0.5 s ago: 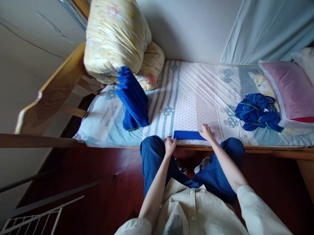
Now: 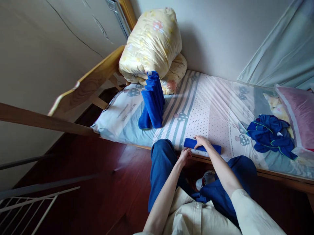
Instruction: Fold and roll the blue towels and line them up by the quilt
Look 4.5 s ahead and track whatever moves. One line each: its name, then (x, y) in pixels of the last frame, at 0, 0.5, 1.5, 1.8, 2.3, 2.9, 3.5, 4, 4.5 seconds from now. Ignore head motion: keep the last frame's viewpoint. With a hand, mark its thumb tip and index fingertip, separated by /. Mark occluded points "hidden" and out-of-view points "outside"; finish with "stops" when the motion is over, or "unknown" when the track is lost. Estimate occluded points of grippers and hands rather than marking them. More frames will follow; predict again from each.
folded blue towel: (202, 146) (193, 136) (151, 115) (153, 114) (152, 112) (151, 116) stops
blue towel with green trim: (271, 138) (271, 138) (271, 138) (271, 138) (271, 138) (271, 138) (271, 138) (264, 138) (262, 144)
left hand: (193, 147)/(191, 149) (190, 140)/(184, 133) (159, 125)/(154, 120) (159, 125)/(154, 121) (158, 126)/(149, 120) (161, 150)/(161, 142) (161, 148)/(158, 142) (160, 148)/(157, 142) (178, 154)/(178, 149)
right hand: (194, 150)/(193, 138) (186, 136)/(188, 132) (139, 112)/(146, 108) (144, 111)/(150, 106) (149, 112)/(155, 102) (245, 144)/(249, 141) (253, 143)/(259, 143) (257, 142)/(260, 141) (252, 145)/(250, 143)

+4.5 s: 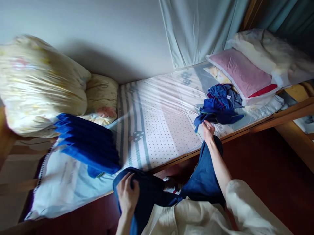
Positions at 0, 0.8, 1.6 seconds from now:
blue towel with green trim: (215, 114) (184, 177) (164, 189)
left hand: (135, 179)/(135, 173) (166, 188)/(181, 177) (107, 234)/(130, 212)
right hand: (201, 123)/(203, 121) (182, 172)/(173, 166) (186, 181)/(180, 181)

